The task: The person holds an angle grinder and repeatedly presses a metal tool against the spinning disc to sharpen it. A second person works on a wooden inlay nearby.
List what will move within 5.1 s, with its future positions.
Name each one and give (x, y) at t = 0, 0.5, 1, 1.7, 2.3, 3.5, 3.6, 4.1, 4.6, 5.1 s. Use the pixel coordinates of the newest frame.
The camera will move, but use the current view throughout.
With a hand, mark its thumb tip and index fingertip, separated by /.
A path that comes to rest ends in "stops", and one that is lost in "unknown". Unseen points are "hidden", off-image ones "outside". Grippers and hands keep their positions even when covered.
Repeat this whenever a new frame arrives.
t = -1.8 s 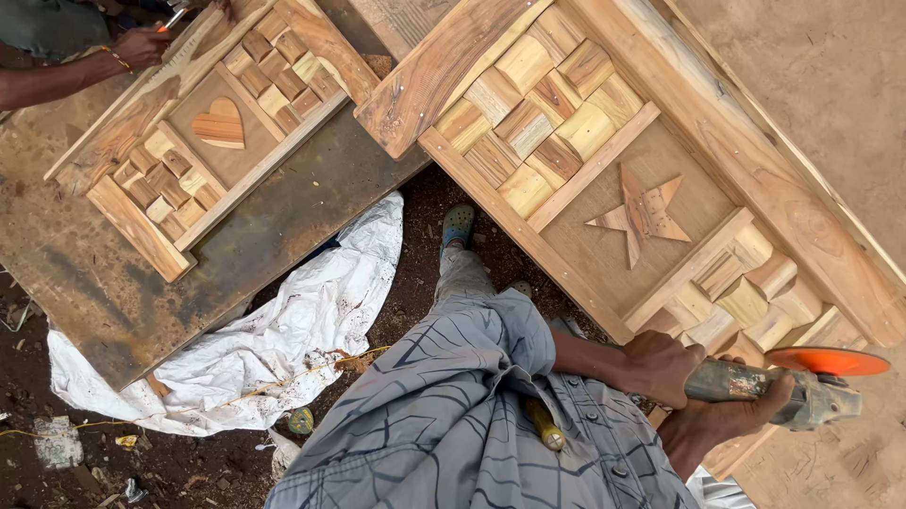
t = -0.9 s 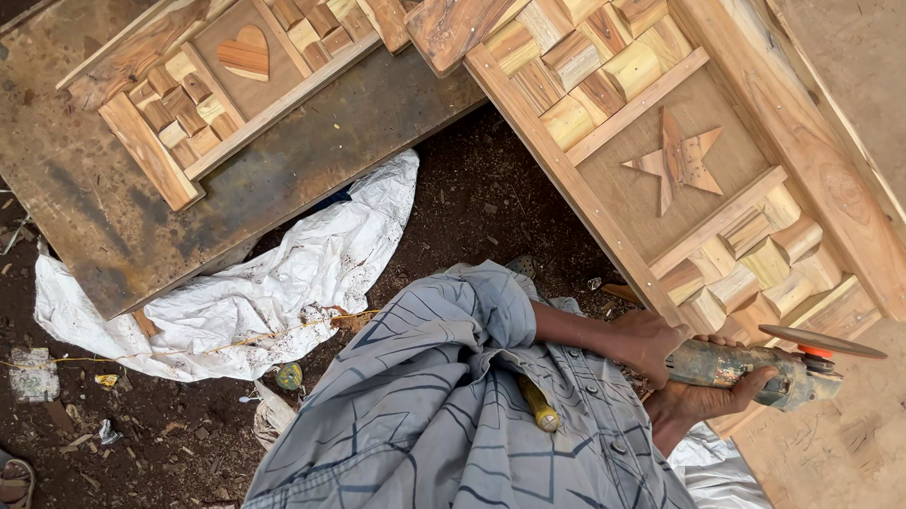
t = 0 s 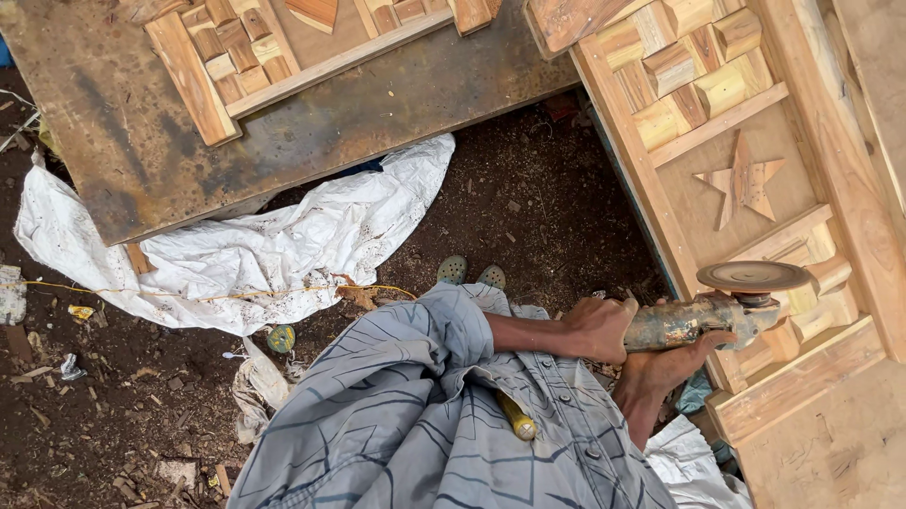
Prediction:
angle grinder with orange sanding disc: (708, 320) (682, 289) (628, 242) (581, 218) (575, 216) (572, 217) (577, 213) (584, 207) (577, 211) (575, 214)
left hand: (616, 350)/(623, 313) (599, 332)/(602, 298) (560, 294)/(558, 256) (535, 277)/(520, 233) (530, 272)/(517, 233) stops
right hand: (735, 339)/(719, 299) (731, 307)/(682, 267) (647, 241)/(616, 233) (577, 208)/(572, 207) (573, 203)/(572, 197) stops

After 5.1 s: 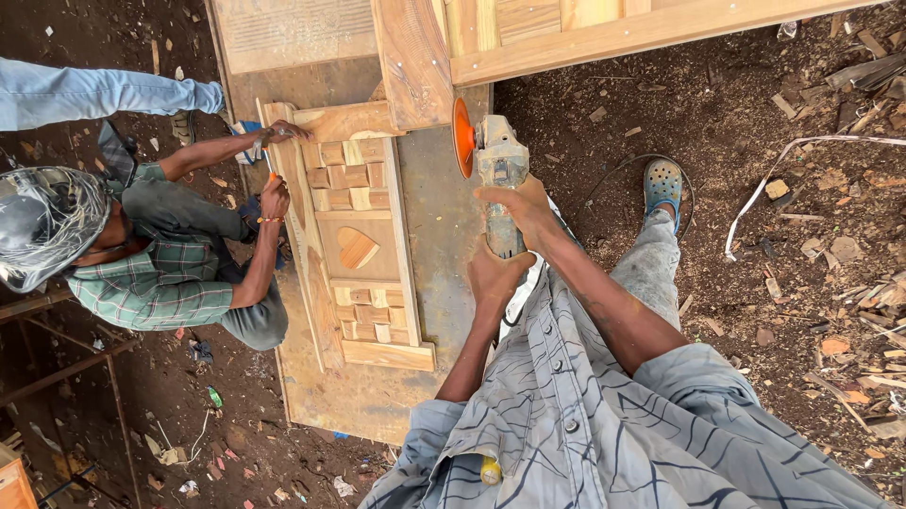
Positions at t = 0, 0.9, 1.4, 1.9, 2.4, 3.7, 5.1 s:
angle grinder with orange sanding disc: (501, 178) (502, 174) (510, 207) (508, 188) (497, 183) (505, 157) (374, 194)
small steel chisel: hidden hidden hidden hidden (209, 174) (209, 174) (269, 26)
left hand: (531, 251)/(503, 236) (531, 252)/(506, 238) (540, 279)/(516, 260) (540, 260)/(512, 239) (535, 257)/(510, 243) (541, 257)/(541, 227) (436, 248)/(424, 237)
right hand: (479, 191)/(483, 179) (481, 189)/(486, 175) (491, 220)/(494, 209) (485, 201)/(494, 179) (480, 196)/(486, 176) (493, 193)/(482, 186) outside/(406, 12)

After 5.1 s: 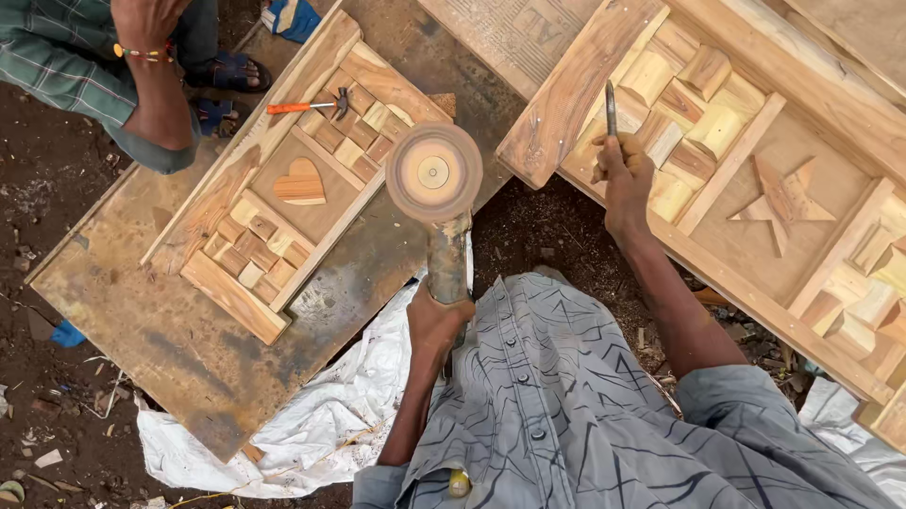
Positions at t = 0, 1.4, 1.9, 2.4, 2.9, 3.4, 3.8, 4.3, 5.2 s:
angle grinder with orange sanding disc: (444, 219) (585, 152) (582, 152) (581, 152) (583, 150) (585, 151) stops
small steel chisel: (612, 116) (695, 73) (687, 76) (690, 77) (687, 72) (691, 75) (688, 76) (693, 83) (681, 89)
left hand: (467, 309)/(448, 285) (615, 227)/(581, 221) stops
right hand: (609, 141)/(594, 149) (666, 98)/(676, 100) (659, 90)/(663, 97) (659, 92)/(670, 103) (662, 96)/(675, 98) (668, 99)/(667, 90) (666, 93)/(667, 115) (665, 90)/(671, 117) (660, 98)/(674, 109)

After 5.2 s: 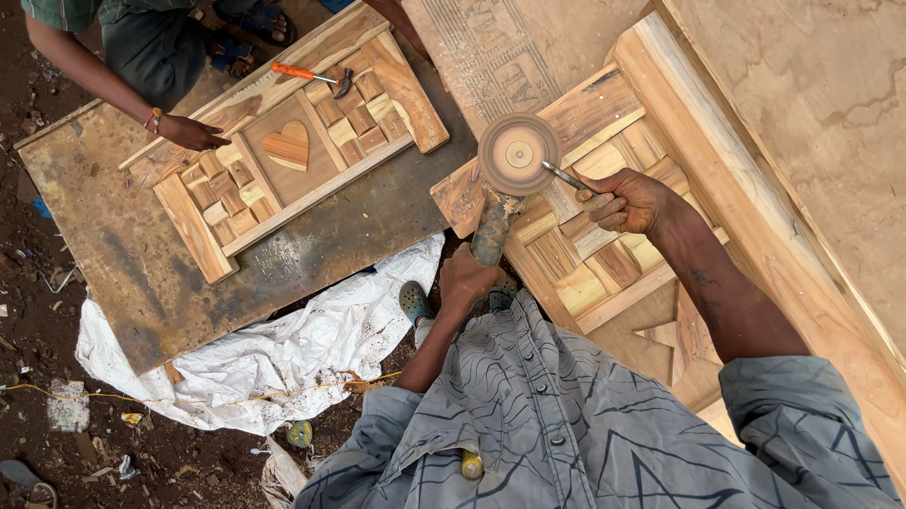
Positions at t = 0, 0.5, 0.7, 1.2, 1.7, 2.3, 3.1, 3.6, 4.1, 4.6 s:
small steel chisel: (568, 178) (567, 160) (568, 164) (576, 172) (572, 173) (573, 177) (581, 179) stops
right hand: (585, 176)/(591, 192) (577, 169)/(583, 188) (575, 176)/(587, 186) (577, 183)/(592, 186) (590, 192)/(586, 188) (579, 196)/(590, 191) (586, 183)/(599, 199) (592, 179)/(602, 207) (593, 177)/(605, 209) (596, 175)/(612, 197)

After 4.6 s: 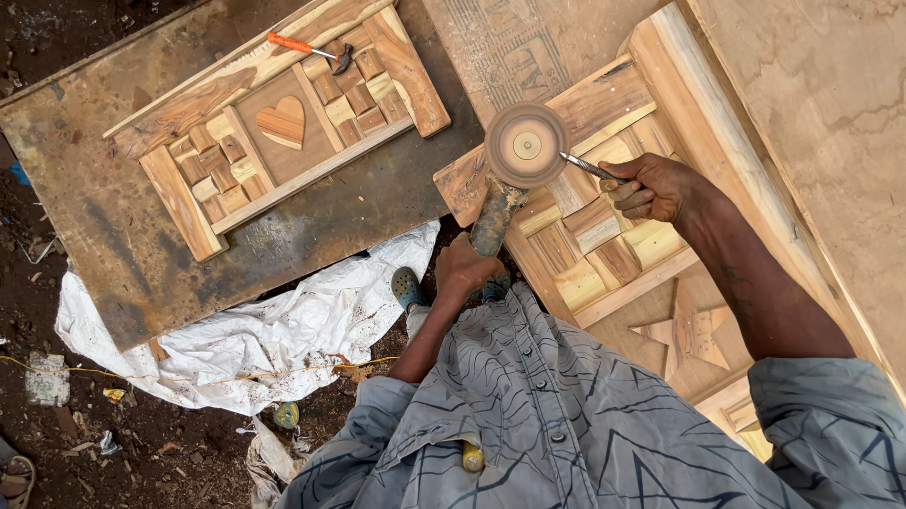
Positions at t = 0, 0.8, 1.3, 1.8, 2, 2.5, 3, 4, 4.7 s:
small steel chisel: (589, 168) (572, 155) (575, 163) (574, 161) stops
right hand: (600, 161)/(616, 183) (580, 163)/(594, 185) (575, 174)/(589, 180) (586, 167)/(592, 170) (581, 166)/(588, 166) (577, 174)/(586, 175) (578, 177)/(586, 176) (588, 173)/(592, 162) (582, 180)/(588, 164)

